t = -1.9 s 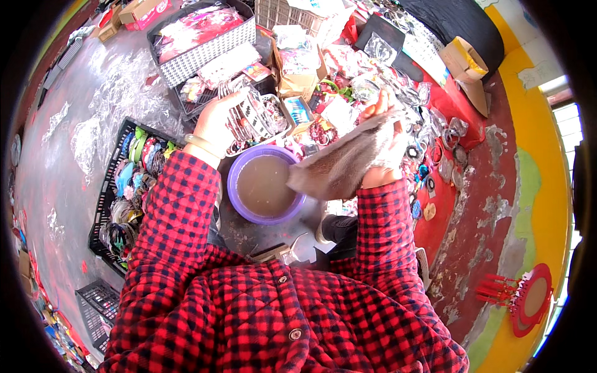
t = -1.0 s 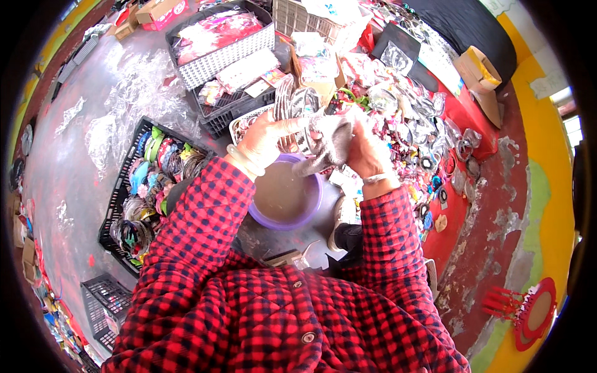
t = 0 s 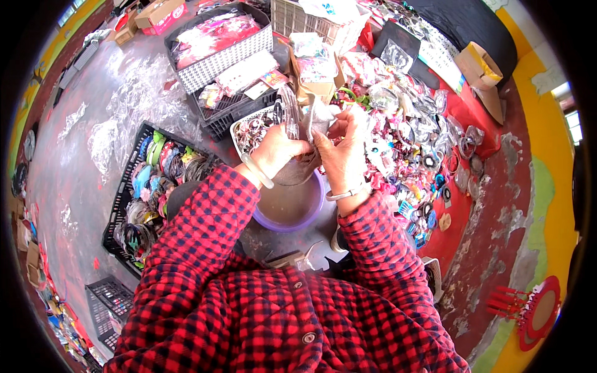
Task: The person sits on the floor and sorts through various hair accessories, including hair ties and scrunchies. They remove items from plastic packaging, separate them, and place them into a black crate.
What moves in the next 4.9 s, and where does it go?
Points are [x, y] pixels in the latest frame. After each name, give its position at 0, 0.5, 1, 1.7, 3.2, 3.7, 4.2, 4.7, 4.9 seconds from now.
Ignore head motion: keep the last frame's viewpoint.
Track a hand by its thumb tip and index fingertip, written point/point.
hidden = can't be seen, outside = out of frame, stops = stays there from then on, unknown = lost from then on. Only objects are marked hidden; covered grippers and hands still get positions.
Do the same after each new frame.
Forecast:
grey-brown cloth: [312, 135] [330, 138] [354, 133] [342, 124] [349, 129] [353, 131] [367, 120] [340, 124] [340, 122]
bunch of thin brown headbands: [290, 114] [294, 112] [317, 125] [311, 117] [309, 116] [312, 126] [288, 112] stops
black-and-white patterned headband: [309, 142] [324, 144] [338, 146] [331, 151] [336, 147] [347, 139] [343, 118] [335, 105] [350, 107]
left hand: [309, 146]/[316, 134] [316, 153]/[316, 144] [315, 165]/[318, 157] [322, 161]/[316, 153] [320, 162]/[319, 158] [324, 171]/[323, 164] [312, 150]/[312, 146] [315, 147]/[316, 143] [316, 139]/[316, 136]
right hand: [317, 131]/[335, 116] [320, 136]/[322, 127] [356, 124]/[341, 118] [356, 122]/[344, 110] [370, 116]/[360, 106] [366, 117]/[360, 104] [394, 109]/[378, 98] [338, 128]/[334, 115] [349, 121]/[343, 112]

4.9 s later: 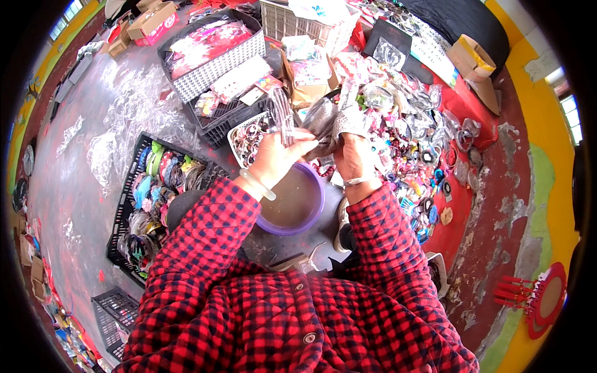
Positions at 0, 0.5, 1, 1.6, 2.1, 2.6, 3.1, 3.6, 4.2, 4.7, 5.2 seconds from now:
grey-brown cloth: [336, 123] [311, 146] [312, 152] [269, 194] [351, 123] [346, 141] [339, 145] [325, 152] [320, 171] [328, 156] [323, 160]
bunch of thin brown headbands: [283, 116] [263, 119] [222, 118] [142, 213] [110, 225] [115, 256] [117, 235] [118, 209] [299, 130] [304, 139] [308, 148]
black-and-white patterned headband: [345, 107] [292, 121] [261, 121] [196, 249] [151, 241] [113, 270] [114, 251] hidden hidden hidden hidden
left hand: [313, 142]/[313, 139] [287, 123]/[295, 123] [255, 127]/[260, 127] [163, 228]/[167, 223] [136, 235]/[139, 237] [137, 259]/[136, 263] [136, 239]/[130, 243] [133, 219]/[137, 215] [300, 176]/[301, 172] [299, 186]/[298, 184] [306, 197]/[305, 196]
right hand: [345, 122]/[338, 113] [307, 147]/[296, 133] [300, 157]/[293, 144] [270, 185]/[260, 167] [415, 122]/[402, 102] [388, 120]/[377, 108] [362, 121]/[351, 115] [358, 128]/[335, 110] [303, 172]/[301, 155] [319, 144]/[314, 136] [340, 135]/[326, 133]

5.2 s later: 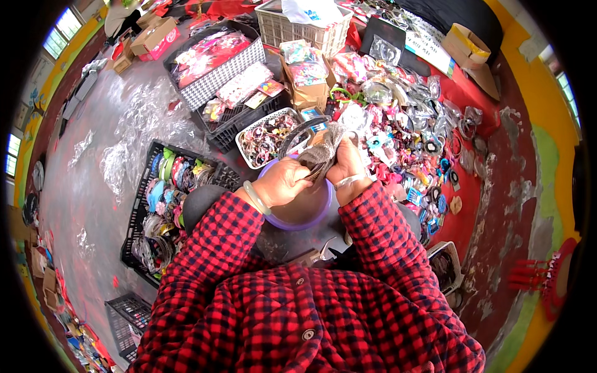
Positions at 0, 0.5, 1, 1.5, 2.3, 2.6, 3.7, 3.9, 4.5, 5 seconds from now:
grey-brown cloth: [324, 149] [346, 123] [313, 137] [314, 141] [293, 152] [292, 155] [287, 157] [279, 157] [287, 158] [285, 162]
bunch of thin brown headbands: [308, 138] [285, 121] [301, 134] [298, 131] [273, 144] [268, 136] [272, 152] [270, 150] [266, 144] [261, 149]
left hand: [309, 183]/[308, 182] [293, 156]/[295, 153] [309, 172]/[307, 170] [302, 160]/[304, 160] [262, 133]/[276, 132] [271, 141]/[282, 137] [269, 140]/[283, 136] [263, 138]/[274, 138] [253, 126]/[275, 132] [253, 130]/[262, 132]
right hand: [337, 125]/[324, 124] [366, 105]/[341, 104] [312, 131]/[305, 127] [311, 143]/[298, 139] [287, 157]/[283, 150] [286, 157]/[281, 155] [280, 165]/[274, 155] [275, 165]/[269, 156] [282, 167]/[274, 154] [280, 167]/[270, 160]

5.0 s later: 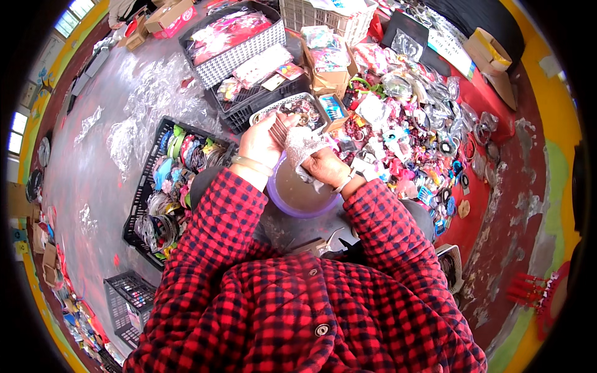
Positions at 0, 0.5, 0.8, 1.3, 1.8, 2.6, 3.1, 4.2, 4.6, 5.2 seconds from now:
grey-brown cloth: [304, 147] [310, 148] [306, 146] [306, 154] [332, 124] [325, 136] [319, 150] [336, 134] [332, 136] [341, 127]
bunch of thin brown headbands: [279, 131] [282, 131] [283, 129] [265, 130] [271, 121] [266, 111] [295, 116] [304, 132] [300, 125] [325, 128]
left hand: [272, 112]/[282, 115] [267, 104]/[289, 112] [275, 114]/[288, 116] [241, 105]/[252, 103] [245, 101]/[259, 102] [257, 101]/[275, 102] [314, 141]/[319, 129] [324, 172]/[333, 162] [320, 170]/[323, 164] [325, 150]/[321, 159]
right hand: [298, 152]/[288, 144] [305, 153]/[293, 140] [300, 150]/[289, 140] [300, 159]/[291, 151] [339, 129]/[326, 119] [338, 117]/[324, 115] [294, 140]/[289, 115] [318, 128]/[317, 118] [325, 130]/[325, 119] [353, 107]/[335, 109]

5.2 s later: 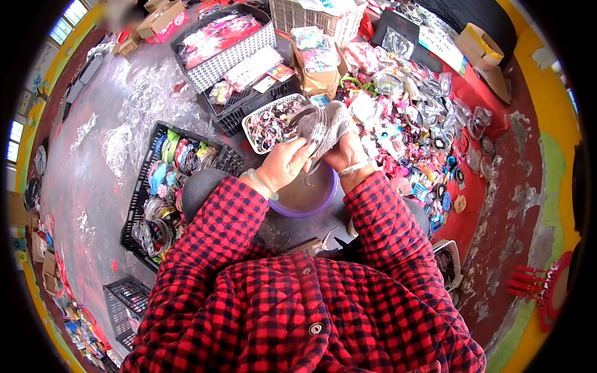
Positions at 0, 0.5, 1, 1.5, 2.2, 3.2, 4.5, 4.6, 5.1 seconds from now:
grey-brown cloth: [328, 126] [344, 121] [339, 118] [345, 121] [316, 139] [287, 157] [301, 199] stops
bunch of thin brown headbands: [312, 128] [338, 130] [317, 121] [325, 126] [287, 115] [253, 134] [225, 163] [224, 164] [226, 128]
left hand: [313, 149]/[310, 159] [321, 163]/[315, 155] [316, 154]/[313, 154] [319, 154]/[307, 159] [285, 123]/[296, 122] [236, 115]/[251, 113] [209, 142]/[220, 146] [210, 145]/[222, 147] [239, 168]/[241, 163]
right hand: [340, 106]/[322, 108] [359, 97]/[347, 98] [338, 104]/[328, 109] [343, 103]/[331, 104] [335, 110]/[316, 110] [280, 172]/[271, 154] [316, 262]/[309, 257] [306, 243]/[299, 241] [239, 154]/[246, 144]

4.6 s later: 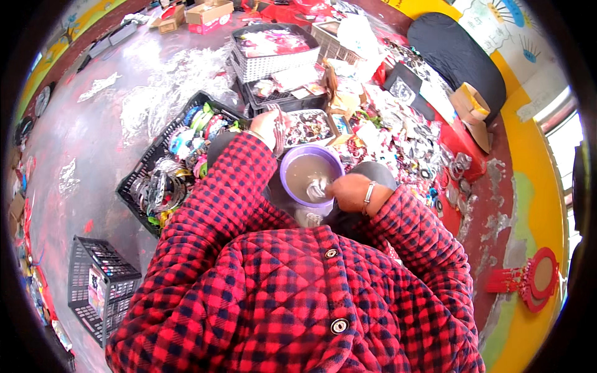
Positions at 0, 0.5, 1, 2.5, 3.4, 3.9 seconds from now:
bunch of thin brown headbands: [279, 129] [298, 99] [246, 111] [231, 113] [207, 157] [215, 166]
left hand: [274, 110]/[283, 115] [299, 130]/[301, 127] [276, 142]/[270, 137] [185, 167]/[188, 167] [212, 192]/[211, 183] [209, 180]/[214, 171]
right hand: [340, 198]/[333, 199] [305, 119]/[305, 117] [268, 127]/[266, 128] [240, 121]/[242, 116] [221, 151]/[213, 147] [230, 155]/[219, 153]

